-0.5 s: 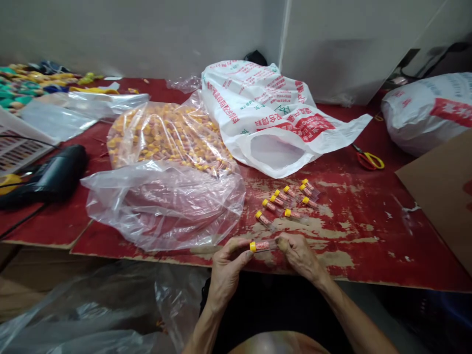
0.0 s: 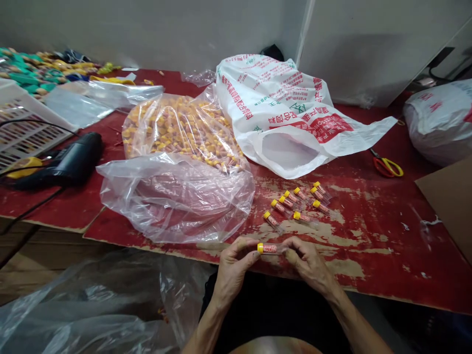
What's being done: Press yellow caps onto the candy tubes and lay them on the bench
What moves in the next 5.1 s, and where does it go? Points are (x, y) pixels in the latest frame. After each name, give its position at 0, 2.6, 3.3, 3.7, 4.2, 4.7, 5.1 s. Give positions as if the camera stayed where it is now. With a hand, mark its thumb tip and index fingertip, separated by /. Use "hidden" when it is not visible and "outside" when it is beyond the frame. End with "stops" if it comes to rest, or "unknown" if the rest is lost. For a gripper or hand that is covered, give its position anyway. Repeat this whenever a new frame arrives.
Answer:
yellow-capped candy tube: (271, 249) (302, 225) stops
yellow-capped candy tube: hidden hidden (225, 234) (246, 232) (274, 248) (274, 257) (276, 261)
left hand: (260, 254)/(258, 246) (212, 187)/(210, 193) (218, 237)/(213, 231) (242, 239)/(237, 232) (265, 255)/(257, 245) (264, 259)/(261, 252) (264, 264)/(263, 256)
right hand: (284, 248)/(281, 254) (296, 153)/(300, 150) (298, 152)/(301, 149) (288, 203)/(285, 198) (300, 243)/(298, 231) (286, 254)/(287, 263) (286, 255)/(285, 262)

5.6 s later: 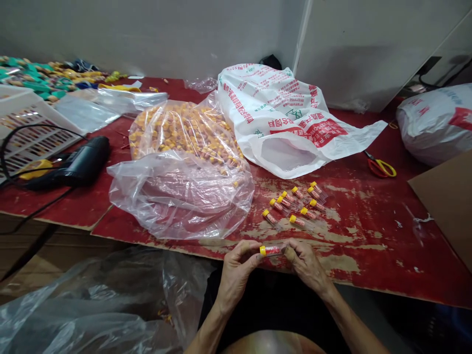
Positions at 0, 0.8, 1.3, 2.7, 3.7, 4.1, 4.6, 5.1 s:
yellow-capped candy tube: (300, 222) (300, 222) (300, 222) (300, 222) hidden hidden (273, 268) (275, 272)
yellow-capped candy tube: (272, 251) (272, 254) (341, 256) (283, 257) (265, 262) (272, 259) (264, 268) (266, 272)
yellow-capped candy tube: (310, 214) (310, 214) (310, 214) (310, 214) (310, 214) (310, 214) (309, 212) (327, 247)
left hand: (262, 254)/(262, 248) (265, 255)/(265, 252) (258, 244)/(259, 239) (281, 259)/(280, 244) (279, 256)/(279, 246) (284, 249)/(285, 241) (274, 256)/(273, 242) (276, 260)/(276, 244)
right hand: (282, 246)/(284, 259) (277, 251)/(277, 256) (337, 250)/(338, 254) (287, 264)/(284, 254) (332, 253)/(335, 260) (327, 249)/(328, 257) (312, 223)/(309, 213) (329, 243)/(332, 251)

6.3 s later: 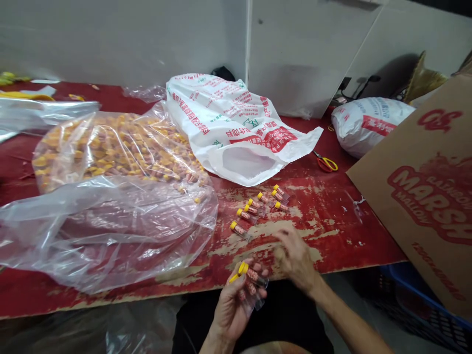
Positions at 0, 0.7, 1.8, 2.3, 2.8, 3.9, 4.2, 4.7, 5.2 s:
yellow-capped candy tube: (240, 290) (240, 291) (189, 318) hidden hidden hidden hidden hidden hidden
yellow-capped candy tube: (282, 207) (293, 241) (201, 292) hidden hidden hidden hidden hidden hidden
yellow-capped candy tube: (239, 230) (239, 230) (239, 230) (239, 230) (238, 232) (258, 257) (265, 265) (251, 282) (249, 280)
yellow-capped candy tube: (279, 197) (279, 197) (279, 197) (279, 197) (279, 197) (279, 197) (279, 197) (278, 198) (281, 219)
left hand: (250, 274)/(249, 252) (249, 275)/(253, 256) (203, 296)/(206, 283) unknown
right hand: (276, 242)/(270, 235) (291, 237)/(296, 243) (238, 310)/(223, 288) unknown

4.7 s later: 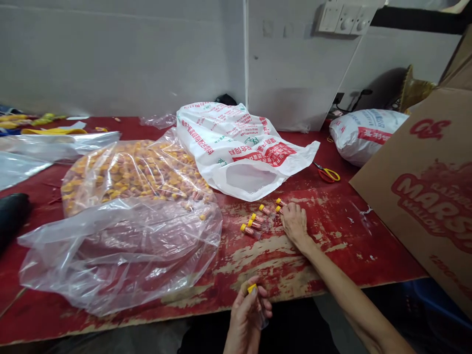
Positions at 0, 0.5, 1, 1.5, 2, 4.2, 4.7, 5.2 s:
yellow-capped candy tube: (257, 302) (254, 299) (258, 308) (245, 305) (249, 306) hidden hidden hidden
yellow-capped candy tube: (282, 211) (286, 233) (292, 260) (259, 302) (263, 304) hidden hidden hidden
yellow-capped candy tube: (266, 210) (266, 210) (266, 210) (266, 210) (266, 210) hidden (259, 275) (244, 295)
left hand: (259, 287)/(259, 279) (262, 288)/(259, 275) (265, 287)/(265, 277) (252, 288)/(251, 275) (257, 288)/(256, 270) (116, 342)/(91, 341) (254, 279)/(259, 273) (242, 282)/(244, 274)
right hand: (283, 212)/(284, 211) (296, 249)/(301, 258) (289, 254)/(291, 262) (282, 208)/(282, 201) (293, 250)/(302, 259) (295, 251)/(301, 259) (265, 272)/(261, 272) (257, 215)/(258, 218)

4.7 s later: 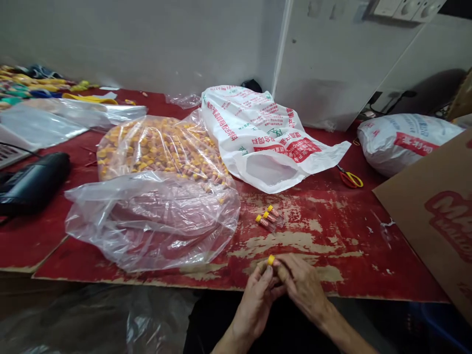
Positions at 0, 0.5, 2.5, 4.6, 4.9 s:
yellow-capped candy tube: (274, 265) (259, 281) (252, 283) hidden hidden
yellow-capped candy tube: (275, 212) (275, 212) (259, 276) hidden hidden
yellow-capped candy tube: (264, 222) (264, 222) (264, 222) hidden (242, 280)
left hand: (273, 268)/(275, 263) (260, 269)/(260, 261) (260, 266)/(260, 254) (109, 315)/(93, 313) (202, 300)/(206, 282)
right hand: (282, 264)/(276, 263) (274, 209)/(275, 211) unknown

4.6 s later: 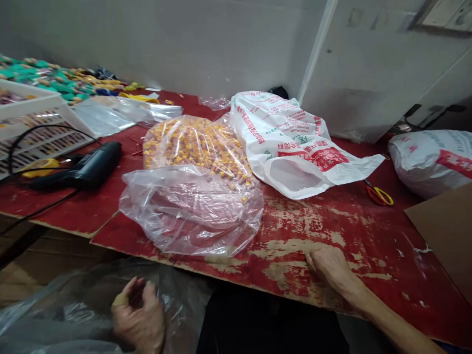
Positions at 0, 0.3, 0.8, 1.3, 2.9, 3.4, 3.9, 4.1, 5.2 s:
yellow-capped candy tube: hidden (263, 277) (118, 349) hidden hidden hidden hidden hidden hidden
handful of yellow candy caps: hidden hidden hidden hidden hidden hidden (203, 206) (200, 210) (197, 219)
clear bag of yellow candy caps: (196, 182) (196, 182) (196, 182) (198, 190) hidden hidden (207, 184) (200, 184) (209, 178)
left hand: (149, 283)/(136, 279) (232, 286)/(233, 271) (135, 328)/(136, 326) (128, 317)/(129, 313) unknown
right hand: (312, 257)/(316, 269) (270, 275)/(264, 269) (276, 272)/(271, 266) (250, 248)/(240, 237) unknown

